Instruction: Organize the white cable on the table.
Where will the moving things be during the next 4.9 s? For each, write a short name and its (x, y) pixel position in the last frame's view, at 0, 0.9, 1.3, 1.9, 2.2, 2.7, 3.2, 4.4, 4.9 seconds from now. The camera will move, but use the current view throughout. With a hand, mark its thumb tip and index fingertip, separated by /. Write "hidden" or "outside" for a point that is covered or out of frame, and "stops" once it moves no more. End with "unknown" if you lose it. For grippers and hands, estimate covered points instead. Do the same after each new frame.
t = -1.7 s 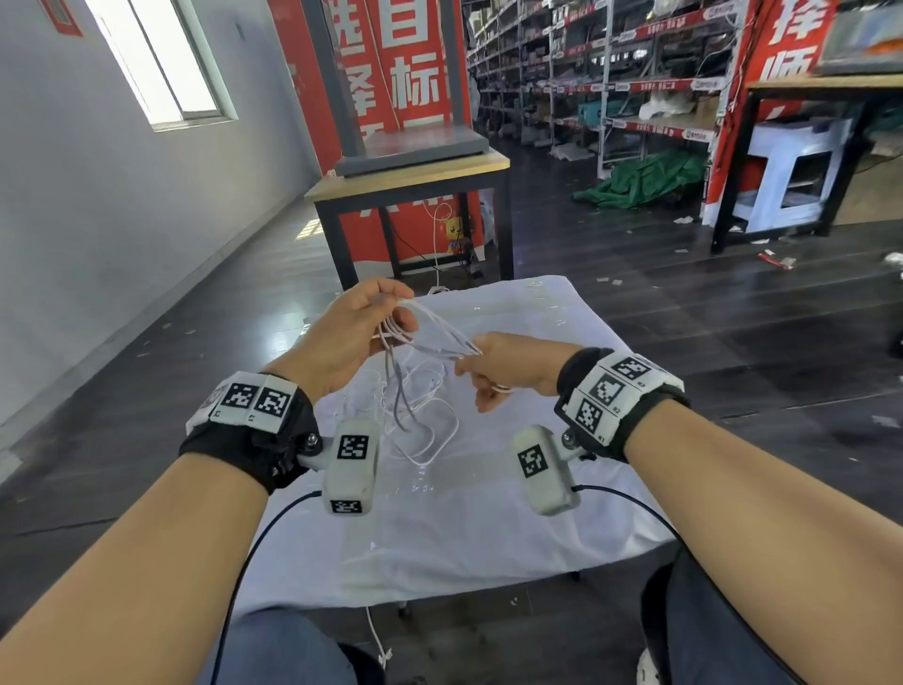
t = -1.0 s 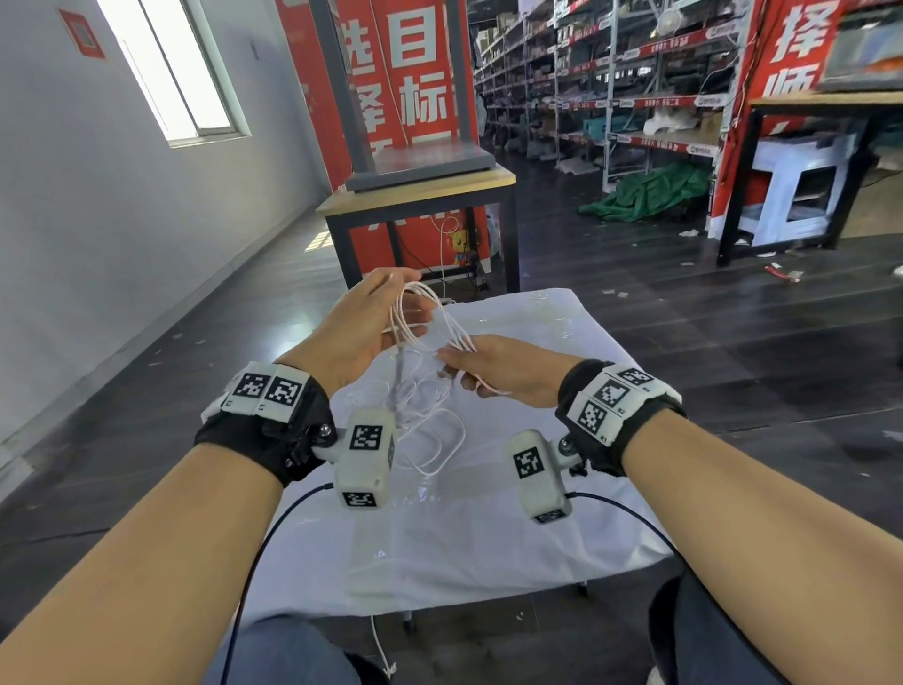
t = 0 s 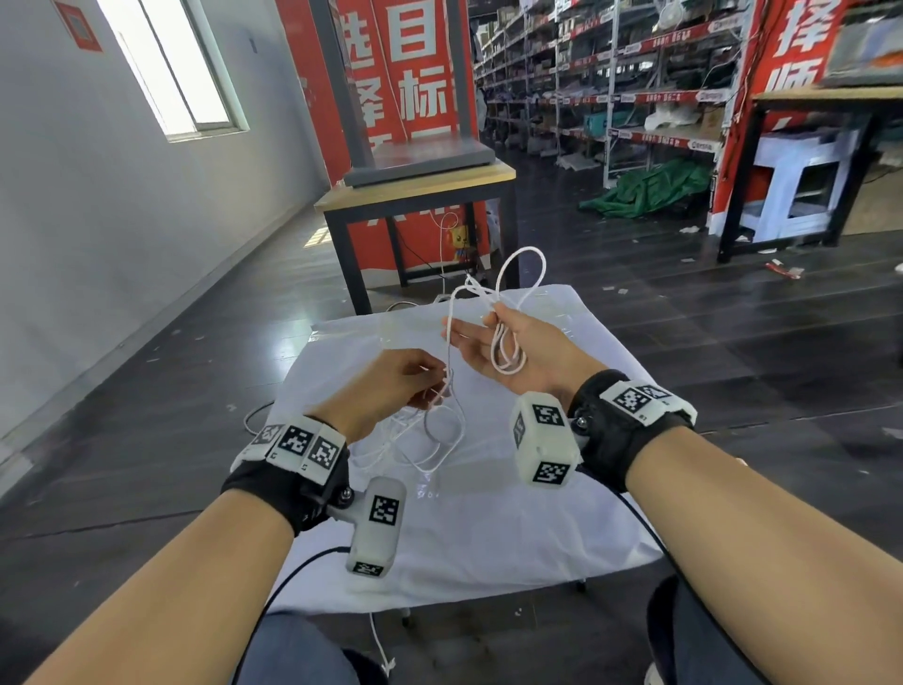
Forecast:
white cable: (473, 346) (500, 368) (486, 385) (454, 376) (455, 387) (460, 387) (446, 371) (425, 351) (432, 359)
left hand: (439, 370)/(446, 376) (351, 387)/(366, 400) (376, 404)/(420, 364) (453, 345)/(460, 352) (426, 359)/(438, 357) (447, 348)/(453, 356) (418, 298)/(425, 315) (389, 279)/(390, 300) (394, 277)/(395, 302)
right hand: (491, 300)/(491, 318) (577, 325)/(565, 327) (536, 346)/(524, 354) (459, 388)/(456, 410) (470, 379)/(458, 394) (487, 368)/(480, 384) (440, 370)/(451, 389) (429, 343)/(451, 376) (450, 336)/(429, 359)

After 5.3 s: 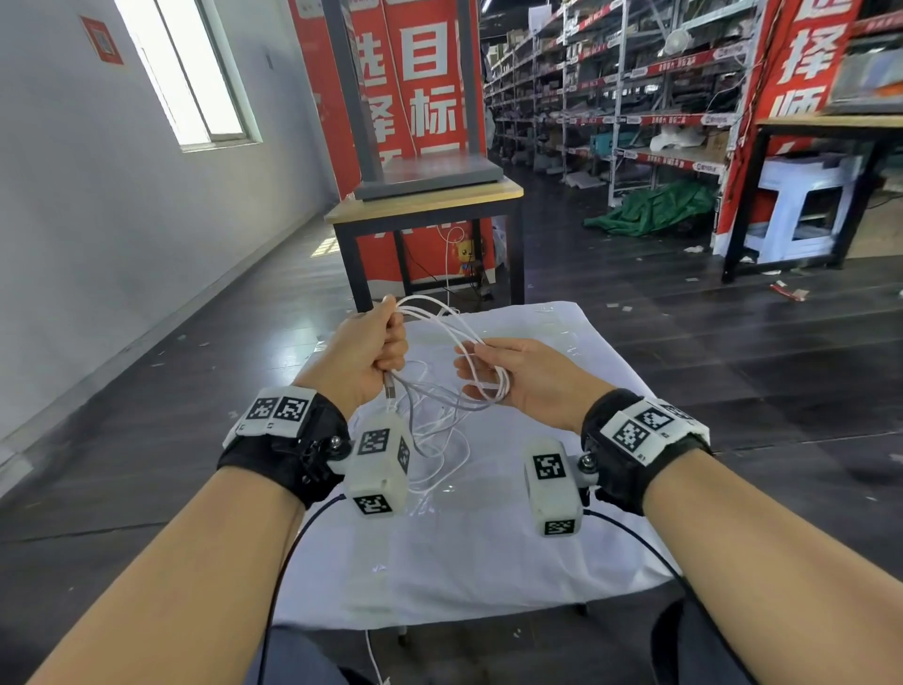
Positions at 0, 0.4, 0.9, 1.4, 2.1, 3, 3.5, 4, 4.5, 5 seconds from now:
white cable: (440, 370) (440, 373) (443, 383) (441, 379) (428, 357) (450, 367) (490, 345) (529, 374) (461, 390) (457, 363)
left hand: (394, 299)/(396, 321) (396, 299)/(400, 323) (433, 330)/(435, 335) (416, 303)/(421, 312) (393, 285)/(400, 293) (426, 325)/(438, 326) (446, 311)/(452, 326) (451, 409)/(475, 409) (386, 353)/(397, 341) (353, 250)/(356, 236)
right hand: (474, 348)/(455, 353) (466, 360)/(462, 366) (453, 380)/(476, 378) (438, 384)/(443, 390) (430, 349)/(447, 388) (452, 351)/(441, 375) (478, 331)/(481, 350) (565, 300)/(561, 317) (545, 374)/(558, 398) (503, 380)/(512, 401)

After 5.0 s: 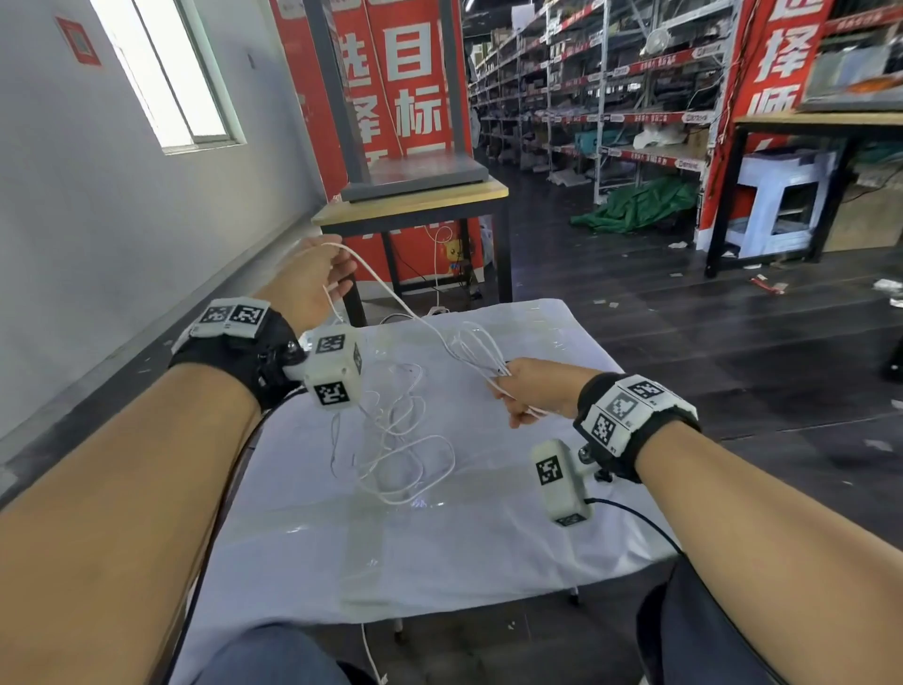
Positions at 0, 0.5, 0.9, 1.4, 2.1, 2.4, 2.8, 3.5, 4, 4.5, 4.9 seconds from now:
white cable: (444, 360) (436, 390) (428, 393) (446, 369) (450, 367) (439, 384) (417, 417) (423, 420) (441, 434) (443, 442) (431, 437)
left hand: (340, 252)/(343, 238) (358, 299)/(367, 311) (369, 311)/(374, 322) (393, 343)/(402, 357) (370, 363)/(373, 372) (342, 337)/(352, 348) (369, 322)/(349, 351) (408, 361)/(422, 367) (437, 435)/(473, 398) (442, 416)/(444, 408) (440, 417)/(435, 418)
right hand: (490, 376)/(499, 396) (459, 396)/(499, 423) (458, 405)/(487, 432) (467, 349)/(483, 386) (476, 346)/(494, 383) (460, 365)/(486, 400) (448, 426)/(486, 447) (450, 419)/(483, 441) (439, 431)/(469, 451) (441, 410)/(470, 432) (434, 405)/(465, 429)

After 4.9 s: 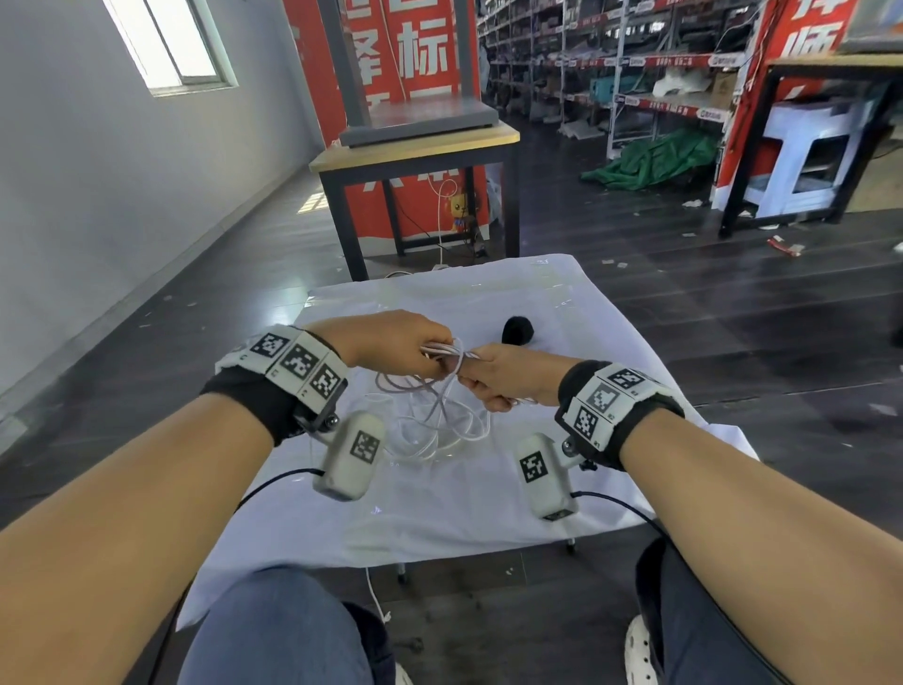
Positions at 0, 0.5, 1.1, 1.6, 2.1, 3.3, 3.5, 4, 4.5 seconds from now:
white cable: (437, 388) (435, 397) (434, 382) (414, 346) (425, 369) (441, 339) (452, 349) (451, 357) (468, 349)
left hand: (447, 369)/(441, 370) (463, 364)/(439, 392) (435, 335)/(412, 363) (386, 263)/(377, 292) (437, 311)/(421, 327) (379, 285)/(386, 281) (337, 293)/(351, 303) (325, 284)/(310, 299) (414, 309)/(414, 280)
right hand: (441, 356)/(473, 381) (432, 377)/(461, 395) (477, 346)/(472, 363) (506, 350)/(505, 357) (426, 352)/(433, 355) (472, 306)/(483, 339) (510, 310)/(515, 339) (551, 314)/(547, 339) (494, 324)/(502, 354)

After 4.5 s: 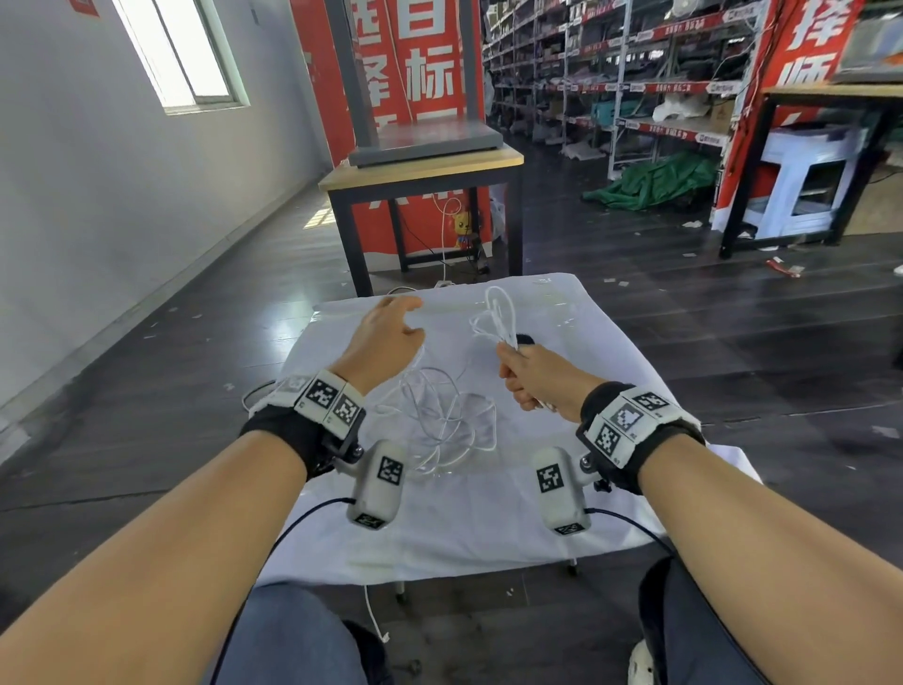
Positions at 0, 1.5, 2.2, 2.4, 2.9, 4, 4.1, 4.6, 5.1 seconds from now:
white cable: (473, 367) (483, 324) (475, 337) (510, 329) (520, 342) (559, 316) (534, 351) (466, 368) (473, 354)
left hand: (421, 327)/(420, 299) (430, 246)/(448, 255) (461, 289)/(469, 294) (473, 325)/(485, 344) (393, 329)/(406, 342) (483, 404)/(489, 416) (469, 381)/(484, 392) (437, 316)/(435, 314) (429, 302)/(428, 297)
right hand: (499, 343)/(507, 372) (491, 294)/(481, 328) (472, 317)/(473, 345) (503, 292)/(501, 319) (549, 295)/(542, 315) (551, 309)/(552, 335) (534, 335)/(538, 359) (476, 358)/(483, 399) (465, 357)/(477, 379)

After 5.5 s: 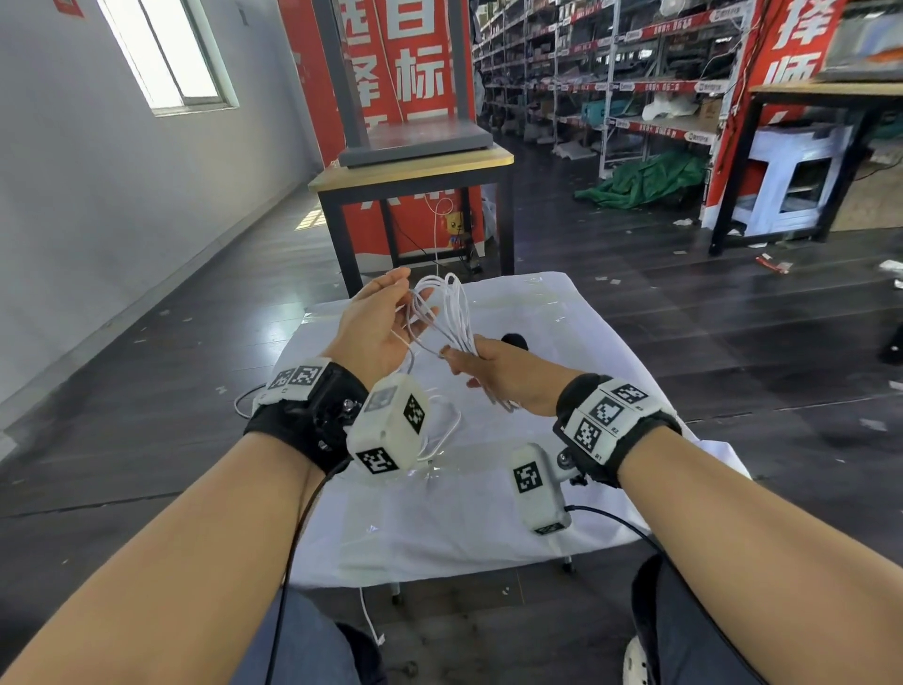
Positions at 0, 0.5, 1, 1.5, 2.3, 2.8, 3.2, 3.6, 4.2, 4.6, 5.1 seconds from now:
white cable: (449, 339) (434, 312) (415, 317) (510, 263) (539, 287) (526, 272) (540, 271) (507, 304) (446, 349) (441, 354) (489, 325)
left hand: (408, 284)/(414, 275) (394, 250)/(401, 237) (379, 250)/(384, 241) (480, 428)/(484, 421) (342, 342)/(345, 323) (398, 390)/(423, 371) (513, 400)/(510, 406) (502, 423)/(532, 421) (417, 330)/(432, 323) (407, 324)/(420, 321) (395, 353)/(405, 350)
right hand: (440, 347)/(444, 369) (423, 320)/(403, 334) (402, 328)/(421, 352) (497, 240)/(500, 271) (535, 289)/(538, 317) (520, 274)/(517, 296) (532, 262)/(525, 287) (501, 314)/(506, 333) (455, 336)/(478, 383) (447, 350)/(470, 390) (505, 301)/(501, 335)

